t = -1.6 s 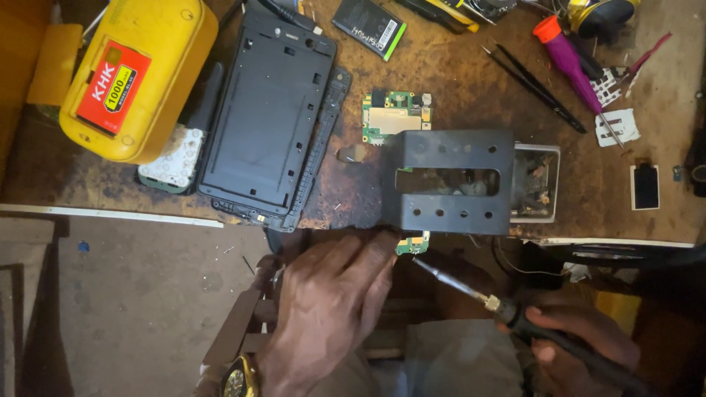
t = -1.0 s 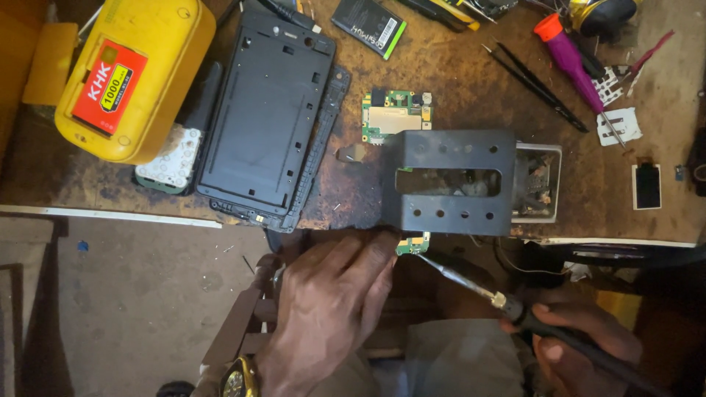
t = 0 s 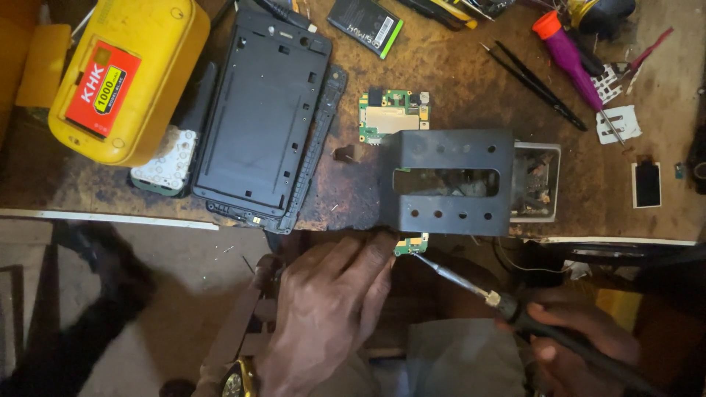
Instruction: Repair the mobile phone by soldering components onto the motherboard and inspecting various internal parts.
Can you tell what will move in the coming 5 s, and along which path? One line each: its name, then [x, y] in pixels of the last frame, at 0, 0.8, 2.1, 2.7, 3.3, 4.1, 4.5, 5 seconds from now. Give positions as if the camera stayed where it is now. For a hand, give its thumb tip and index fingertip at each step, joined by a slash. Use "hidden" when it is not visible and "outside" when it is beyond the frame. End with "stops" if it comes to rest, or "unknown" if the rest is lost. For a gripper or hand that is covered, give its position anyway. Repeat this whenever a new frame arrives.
soldering iron: [518, 315] [521, 314] [533, 306] [524, 317] [511, 328] stops
right hand: [537, 345]/[531, 311] [540, 344]/[532, 305] [563, 333]/[548, 296] [541, 347]/[537, 310] [520, 341]/[521, 344] [508, 359]/[517, 335] [511, 358]/[517, 331] [516, 354]/[521, 330]

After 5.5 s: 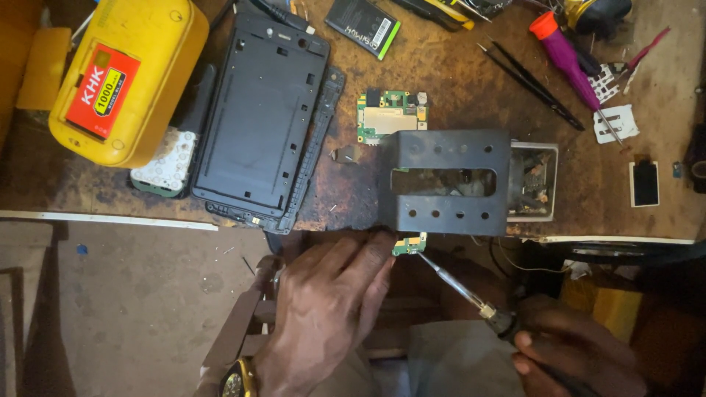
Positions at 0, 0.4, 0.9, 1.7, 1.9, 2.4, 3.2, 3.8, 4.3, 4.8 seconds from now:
soldering iron: [507, 329] [505, 332] [505, 334] [506, 336] [506, 334] [503, 335] [502, 335] [504, 335] [511, 337] [539, 333]
right hand: [510, 353]/[516, 331] [504, 366]/[513, 329] [503, 362]/[511, 324] [509, 365]/[515, 328] [503, 364]/[511, 325] [501, 361]/[514, 335] [505, 363]/[514, 329] [504, 362]/[512, 329] [514, 371]/[513, 342] [561, 369]/[560, 328]

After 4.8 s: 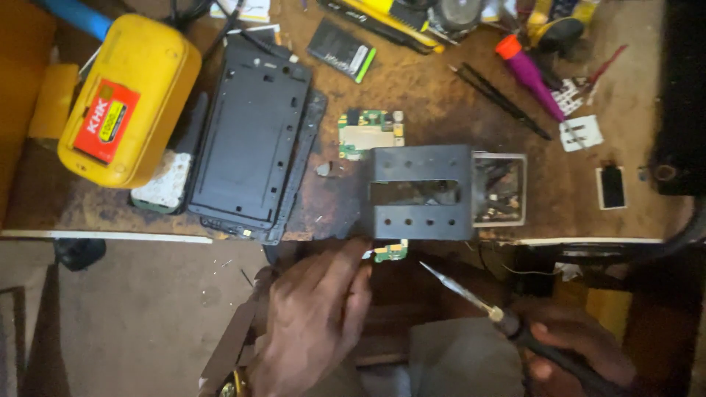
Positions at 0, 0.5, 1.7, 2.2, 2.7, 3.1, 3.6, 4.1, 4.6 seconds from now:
soldering iron: [516, 330] [558, 330] outside outside hidden hidden hidden hidden hidden
black soldering iron stand with tray: [439, 192] [439, 192] [439, 192] [439, 192] [439, 192] [439, 192] [439, 192] [536, 156] [656, 76]
green phone motherboard: [372, 135] [389, 130] [393, 125] [388, 124] [402, 129] [383, 130] [376, 135] [383, 147] [390, 149]
left hand: [363, 270]/[369, 247] [377, 278]/[369, 277] [373, 262]/[368, 252] [367, 269]/[361, 253] [371, 265]/[369, 247] [352, 268]/[361, 246] [378, 267]/[370, 243] [375, 266]/[376, 242] [382, 270]/[379, 243]
right hand: [536, 363]/[535, 324] [593, 360]/[575, 320] outside outside outside [567, 357]/[575, 330] [488, 287]/[541, 200] [554, 192]/[624, 90] [650, 57]/outside

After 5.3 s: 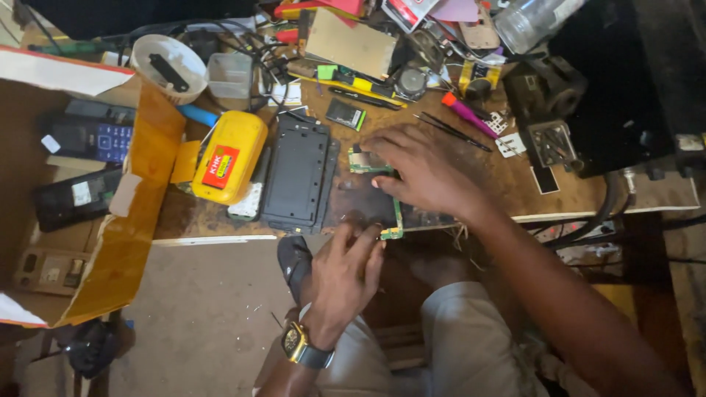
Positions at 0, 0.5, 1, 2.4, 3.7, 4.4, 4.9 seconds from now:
green phone motherboard: [373, 165] [367, 163] [364, 161] [295, 148] [295, 155] stops
yellow portable speaker with red battery: [229, 158] [229, 158] [229, 158] [229, 158] [238, 150] [218, 218] [214, 216]
yellow battery cover: [185, 162] [185, 162] [185, 162] [185, 162] [185, 162] [185, 162] [173, 150]
left hand: [380, 246]/[379, 230] [372, 244]/[373, 230] [367, 245]/[368, 233] [267, 235]/[243, 211] [221, 221]/[191, 203] [216, 240]/[200, 217] [204, 246]/[198, 220]
right hand: [377, 181]/[362, 146] [374, 178]/[359, 142] [371, 178]/[362, 143] [302, 166]/[301, 129] [258, 122]/[258, 116] [229, 157]/[202, 153] [190, 150]/[178, 143]

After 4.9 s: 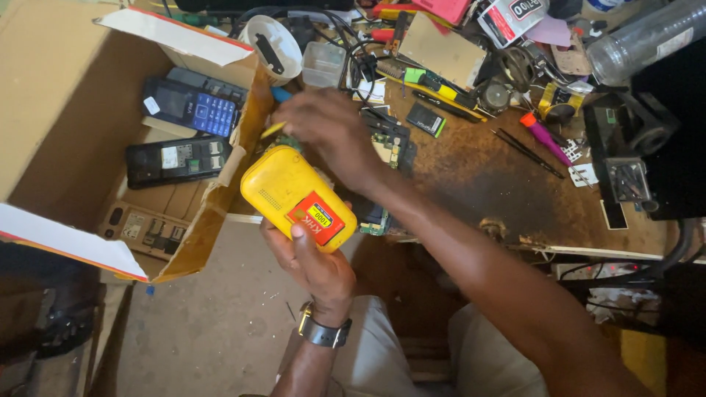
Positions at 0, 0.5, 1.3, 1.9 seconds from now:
yellow portable speaker with red battery: [298, 200] [366, 212] [455, 235] [460, 236]
yellow battery cover: [272, 130] [487, 169] [500, 166] [500, 166]
left hand: [300, 228]/[285, 201] [354, 249]/[346, 202] [438, 245]/[444, 212] [442, 248]/[441, 215]
right hand: [288, 133]/[280, 124] [499, 154]/[500, 142] [481, 240]/[468, 237] [491, 235]/[478, 238]

